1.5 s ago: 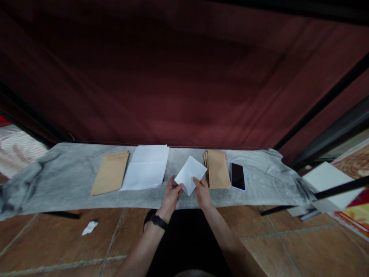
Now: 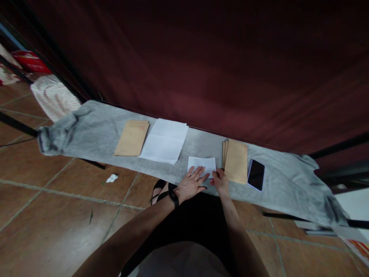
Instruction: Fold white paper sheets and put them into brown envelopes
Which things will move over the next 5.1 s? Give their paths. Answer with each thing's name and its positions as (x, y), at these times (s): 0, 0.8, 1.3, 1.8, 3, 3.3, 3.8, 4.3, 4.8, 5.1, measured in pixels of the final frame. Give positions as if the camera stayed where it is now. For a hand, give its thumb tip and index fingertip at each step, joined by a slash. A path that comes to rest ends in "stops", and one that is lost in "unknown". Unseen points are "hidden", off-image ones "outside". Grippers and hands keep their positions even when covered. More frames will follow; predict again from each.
left hand: (205, 189)/(210, 176) (203, 190)/(207, 178) (198, 182)/(197, 168) (197, 170)/(196, 160) (195, 188)/(197, 174) (195, 188)/(198, 174) (194, 189)/(199, 173) (194, 187)/(199, 173) (195, 180)/(195, 169) (194, 173)/(194, 167)
right hand: (213, 171)/(212, 171) (204, 175)/(203, 165) (202, 173)/(205, 163) (202, 173)/(205, 163) (195, 171)/(194, 163) (197, 168)/(197, 160) (202, 173)/(204, 163) (203, 179)/(207, 168) stops

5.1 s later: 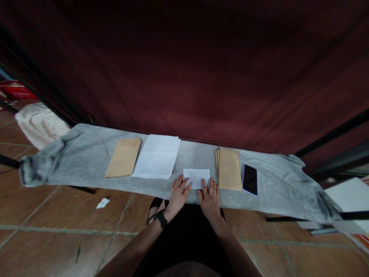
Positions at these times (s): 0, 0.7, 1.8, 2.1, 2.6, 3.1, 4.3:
left hand: (189, 186)/(189, 179) (162, 173)/(162, 169) (164, 174)/(161, 170) (186, 184)/(186, 173) (187, 181)/(186, 171) (186, 181)/(185, 171) (183, 200)/(195, 188)
right hand: (200, 191)/(204, 180) (199, 192)/(203, 180) (199, 191)/(204, 180) (200, 191)/(204, 180) (201, 191)/(204, 180) (201, 191)/(204, 180) (206, 185)/(200, 178)

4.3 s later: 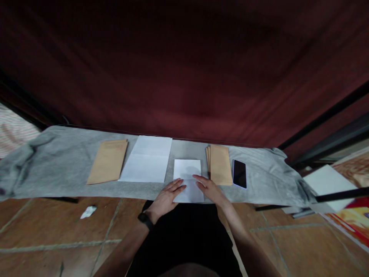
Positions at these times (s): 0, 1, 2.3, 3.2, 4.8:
left hand: (175, 201)/(187, 188) (179, 202)/(189, 191) (188, 183)/(189, 174) (197, 169)/(199, 162) (184, 199)/(184, 182)
right hand: (198, 184)/(191, 178) (189, 183)/(189, 172) (191, 186)/(191, 175) stops

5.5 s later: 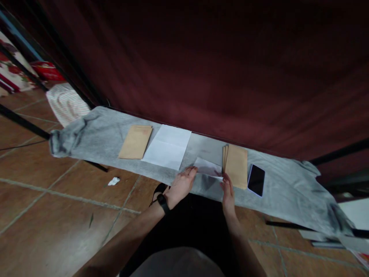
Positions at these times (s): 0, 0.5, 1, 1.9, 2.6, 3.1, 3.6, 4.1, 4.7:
folded white paper sheet: (208, 170) (203, 162) (203, 167) stops
left hand: (192, 176)/(198, 170) (190, 172)/(191, 166) (188, 171)/(190, 169) (206, 167)/(207, 158) (201, 179)/(204, 170) (200, 185)/(204, 177) (199, 189)/(204, 181) (198, 189)/(204, 181) (190, 184)/(191, 174)

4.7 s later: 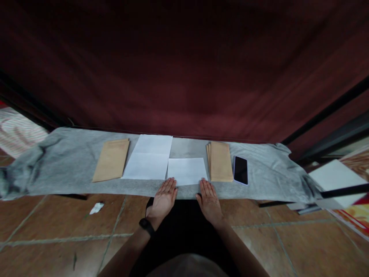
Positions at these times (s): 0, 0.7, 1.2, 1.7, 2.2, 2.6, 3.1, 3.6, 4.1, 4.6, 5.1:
folded white paper sheet: (187, 171) (186, 172) (186, 173) (186, 171) (187, 171) (186, 163) (188, 172) (189, 178) (189, 172) (188, 170) (188, 169)
left hand: (178, 191)/(178, 181) (189, 194)/(186, 177) (187, 197)/(187, 182) (182, 192)/(177, 179) (174, 180)/(170, 175) (173, 173)/(174, 174) (173, 192)/(182, 185) (176, 191)/(181, 187) (177, 176)/(176, 180) (178, 170)/(176, 171) (178, 166)/(175, 165)
right hand: (197, 196)/(200, 182) (198, 197)/(200, 183) (186, 181)/(184, 173) (187, 171)/(188, 163) (189, 173)/(188, 165) (194, 172)/(196, 160) (204, 181)/(199, 174) (203, 188)/(199, 185) (201, 177)/(200, 179) (201, 174)/(202, 168) (200, 168)/(201, 162)

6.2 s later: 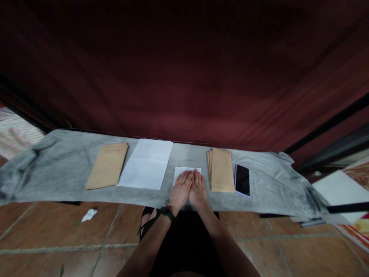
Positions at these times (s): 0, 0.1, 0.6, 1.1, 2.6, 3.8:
left hand: (190, 182)/(190, 173) (191, 184)/(190, 174) (183, 185)/(180, 174) (181, 187)/(180, 175) (188, 190)/(184, 175) (181, 182)/(180, 168)
right hand: (190, 184)/(191, 173) (190, 184)/(190, 173) (196, 181)/(201, 172) (183, 179)/(184, 171) (193, 182)/(196, 171) (194, 191)/(196, 179)

